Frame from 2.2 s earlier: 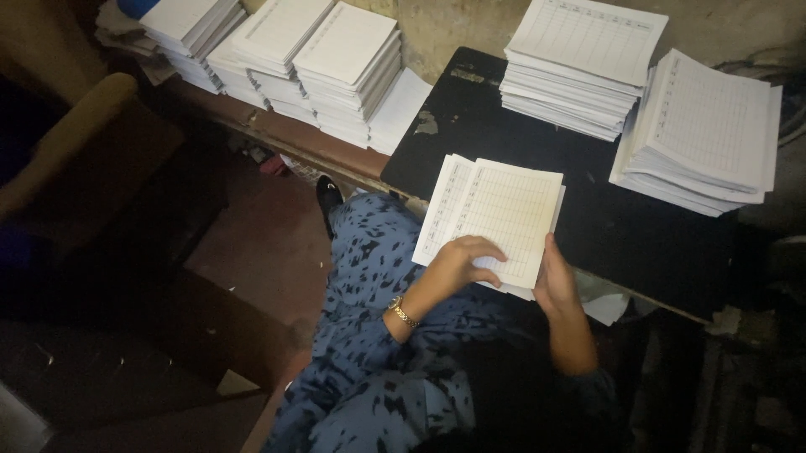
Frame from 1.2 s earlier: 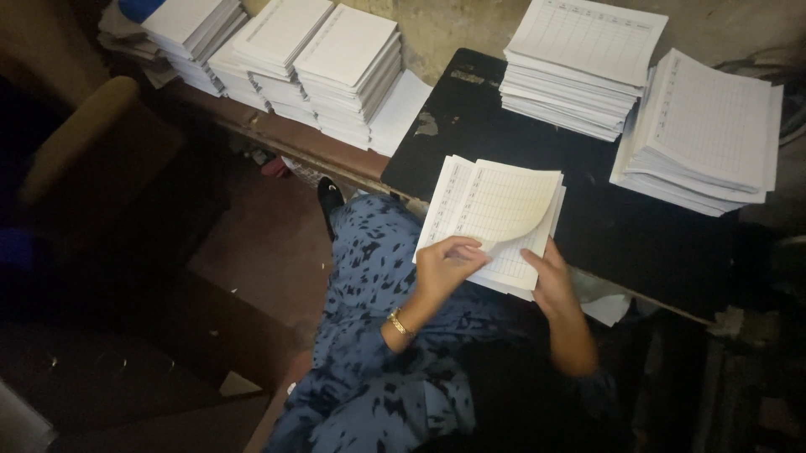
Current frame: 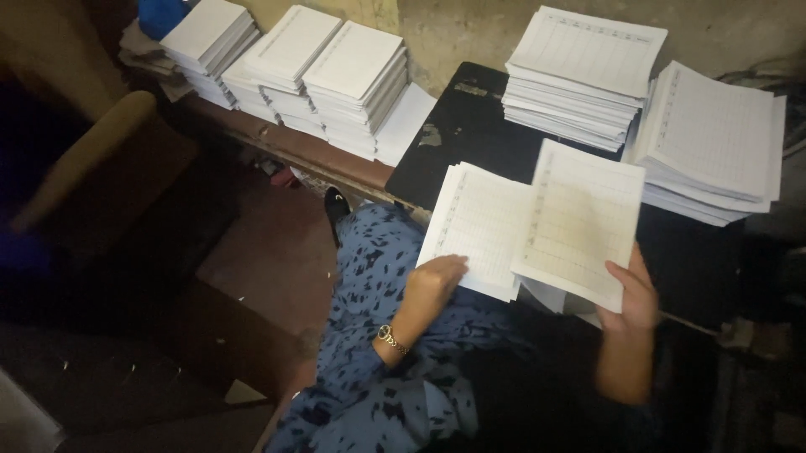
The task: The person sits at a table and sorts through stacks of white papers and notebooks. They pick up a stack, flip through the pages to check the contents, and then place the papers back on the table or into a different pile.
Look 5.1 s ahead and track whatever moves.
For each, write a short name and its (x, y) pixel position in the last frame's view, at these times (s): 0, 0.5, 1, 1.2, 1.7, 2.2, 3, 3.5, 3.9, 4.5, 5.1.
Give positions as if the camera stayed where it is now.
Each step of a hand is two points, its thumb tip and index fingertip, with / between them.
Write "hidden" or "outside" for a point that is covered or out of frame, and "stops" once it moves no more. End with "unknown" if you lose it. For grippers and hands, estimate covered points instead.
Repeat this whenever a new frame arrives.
sheaf of white printed ledger sheets: (581, 224) (506, 238) (506, 238) (505, 239) (513, 242) (586, 224) (507, 230) (510, 238) (576, 234) (499, 242) (500, 233)
left hand: (465, 275)/(467, 269) (507, 313)/(513, 274) (499, 270)/(492, 263) (497, 276)/(483, 264) (451, 264)/(463, 251) (465, 293)/(473, 251) (492, 284)/(494, 282) (476, 273)/(474, 252) (452, 272)/(466, 247) (488, 309)/(492, 279) (484, 283)/(483, 280)
right hand: (605, 264)/(618, 226) (533, 261)/(545, 235) (549, 249)/(538, 236) (551, 250)/(535, 235) (539, 268)/(553, 238) (612, 266)/(620, 231) (555, 251)/(532, 236) (528, 264)/(541, 236) (599, 272)/(623, 237) (516, 268)/(536, 238) (549, 247)/(526, 233)

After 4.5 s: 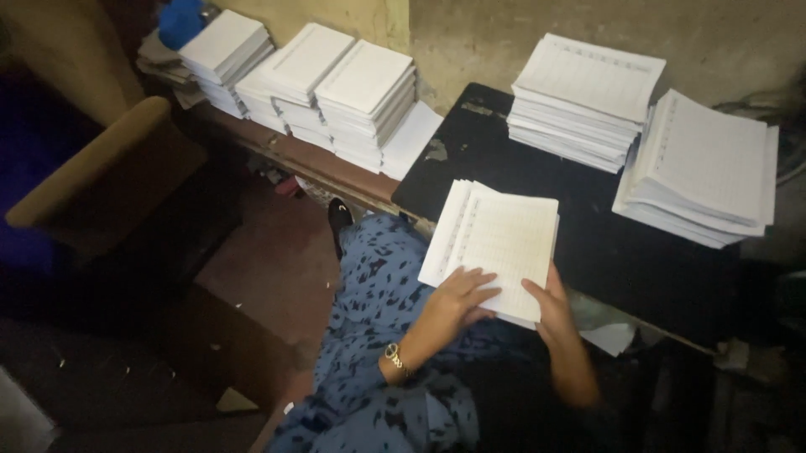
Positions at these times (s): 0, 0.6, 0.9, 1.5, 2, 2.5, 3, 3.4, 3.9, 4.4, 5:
sheaf of white printed ledger sheets: (506, 253) (507, 244) (509, 251) (509, 253) (528, 250) (580, 239) (510, 253) (510, 252) (510, 251) (515, 252) (541, 246)
left hand: (494, 318)/(499, 288) (491, 293)/(489, 290) (500, 297)/(488, 288) (481, 287)/(475, 278) (463, 279)/(485, 258) (475, 319)/(469, 260) (500, 317)/(505, 290) (495, 299)/(496, 287) (485, 283)/(471, 273) (468, 286)/(486, 264) (489, 324)/(481, 261)
right hand: (521, 279)/(542, 251) (554, 260)/(532, 246) (550, 261)/(538, 247) (526, 277)/(540, 252) (553, 281)/(568, 250) (600, 281)/(617, 249) (533, 278)/(546, 252) (544, 272)/(544, 253) (552, 272)/(544, 255) (533, 283)/(548, 256) (570, 285)/(584, 253)

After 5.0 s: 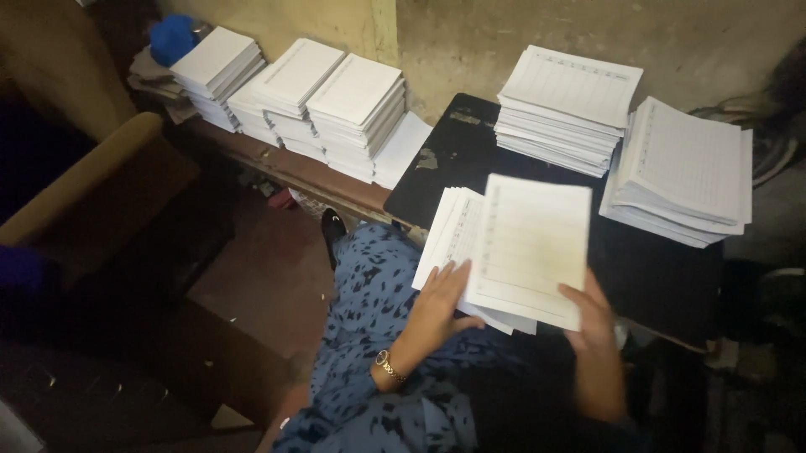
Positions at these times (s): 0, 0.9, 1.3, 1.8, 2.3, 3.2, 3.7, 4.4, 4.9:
sheaf of white printed ledger sheets: (530, 250) (493, 260) (498, 259) (580, 244) (492, 256) (495, 248) (495, 251) stops
left hand: (482, 328)/(471, 266) (473, 301)/(470, 272) (449, 292)/(463, 263) (450, 300)/(461, 269) (489, 319)/(490, 304) (472, 299)/(472, 288) (476, 308)/(479, 297) (476, 313)/(476, 286) (482, 317)/(478, 286)
right hand: (559, 287)/(572, 256) (530, 278)/(520, 263) (518, 296)/(525, 264) (601, 291)/(612, 251) (513, 290)/(526, 255) (539, 269)/(516, 255) (526, 272)/(518, 252) stops

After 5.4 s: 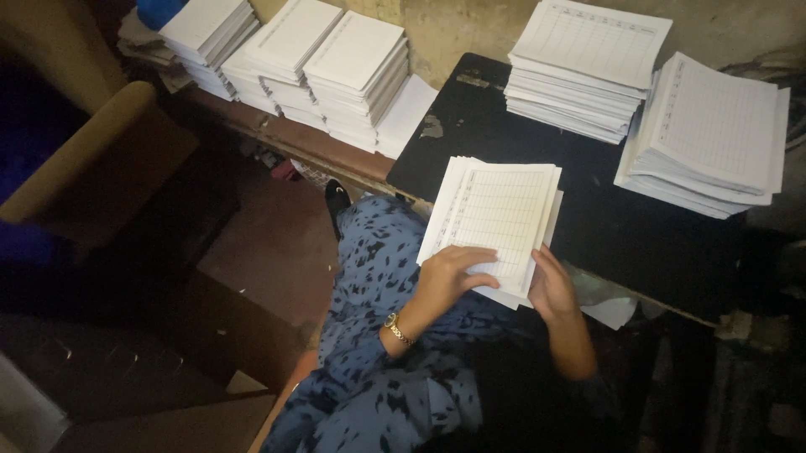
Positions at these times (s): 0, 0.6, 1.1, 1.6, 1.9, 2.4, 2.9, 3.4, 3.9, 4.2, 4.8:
sheaf of white printed ledger sheets: (502, 228) (505, 229) (528, 228) (528, 226) (511, 232) (509, 231) (506, 229) (509, 230) (606, 214) (523, 224) (505, 233)
left hand: (495, 281)/(495, 259) (471, 274)/(483, 238) (441, 252)/(455, 226) (497, 326)/(467, 229) (493, 313)/(481, 245) (495, 292)/(496, 277) (477, 266)/(477, 259) (476, 276)/(483, 245) (461, 268)/(473, 255) (493, 300)/(458, 226) (491, 286)/(493, 272)
right hand: (534, 249)/(527, 227) (535, 251)/(529, 232) (553, 259)/(564, 226) (554, 258)/(562, 226) (536, 261)/(545, 230) (537, 257)/(537, 231) (548, 249)/(534, 227) (522, 270)/(546, 235) (608, 270)/(644, 222) (541, 263)/(564, 227) (529, 258)/(540, 227)

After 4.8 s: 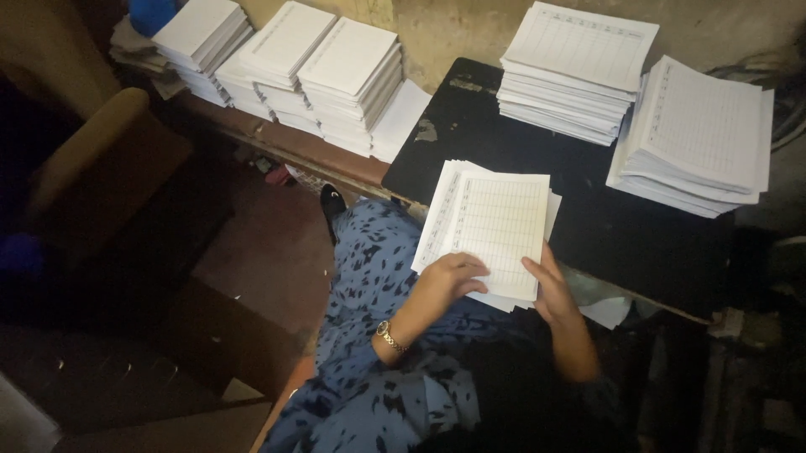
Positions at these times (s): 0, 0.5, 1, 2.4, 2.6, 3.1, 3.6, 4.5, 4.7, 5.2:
sheaf of white printed ledger sheets: (500, 234) (502, 233) (545, 224) (495, 238) (496, 239) (496, 239) (512, 231) (498, 236) stops
left hand: (487, 286)/(489, 273) (461, 264)/(472, 249) (421, 252)/(422, 236) (481, 290)/(484, 281) (478, 288)/(484, 277) (463, 270)/(460, 270) (435, 266)/(448, 258) (484, 299)/(489, 271) (485, 297)/(486, 274) (476, 269)/(476, 265)
right hand: (524, 259)/(534, 228) (530, 259)/(536, 233) (561, 263)/(576, 230) (548, 249)/(519, 231) (546, 251)/(518, 235) (512, 274)/(525, 240) (535, 270)/(556, 238) (516, 267)/(536, 232) (521, 260)/(537, 229) (537, 257)/(541, 234)

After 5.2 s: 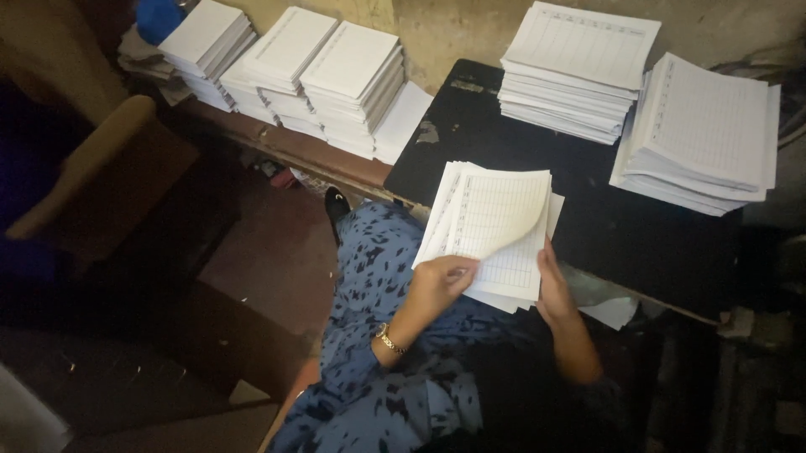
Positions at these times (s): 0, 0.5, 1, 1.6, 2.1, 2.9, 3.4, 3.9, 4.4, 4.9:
sheaf of white printed ledger sheets: (500, 234) (553, 228) (536, 223) (497, 237) (496, 230) (502, 236) stops
left hand: (478, 270)/(477, 267) (418, 240)/(412, 243) (480, 288)/(468, 273) (487, 295)/(487, 283) (480, 286)/(480, 282) (471, 274)/(466, 261) (478, 280)/(467, 268) (514, 317)/(511, 286) (500, 295)/(511, 266) (437, 251)/(449, 245)
right hand: (539, 258)/(543, 235) (565, 265)/(582, 233) (558, 260)/(575, 230) (526, 261)/(528, 233) (550, 251)/(520, 234) (523, 264)/(528, 236) (517, 268)/(526, 238) (515, 266)/(525, 239) (517, 266)/(527, 237) (530, 268)/(536, 239)

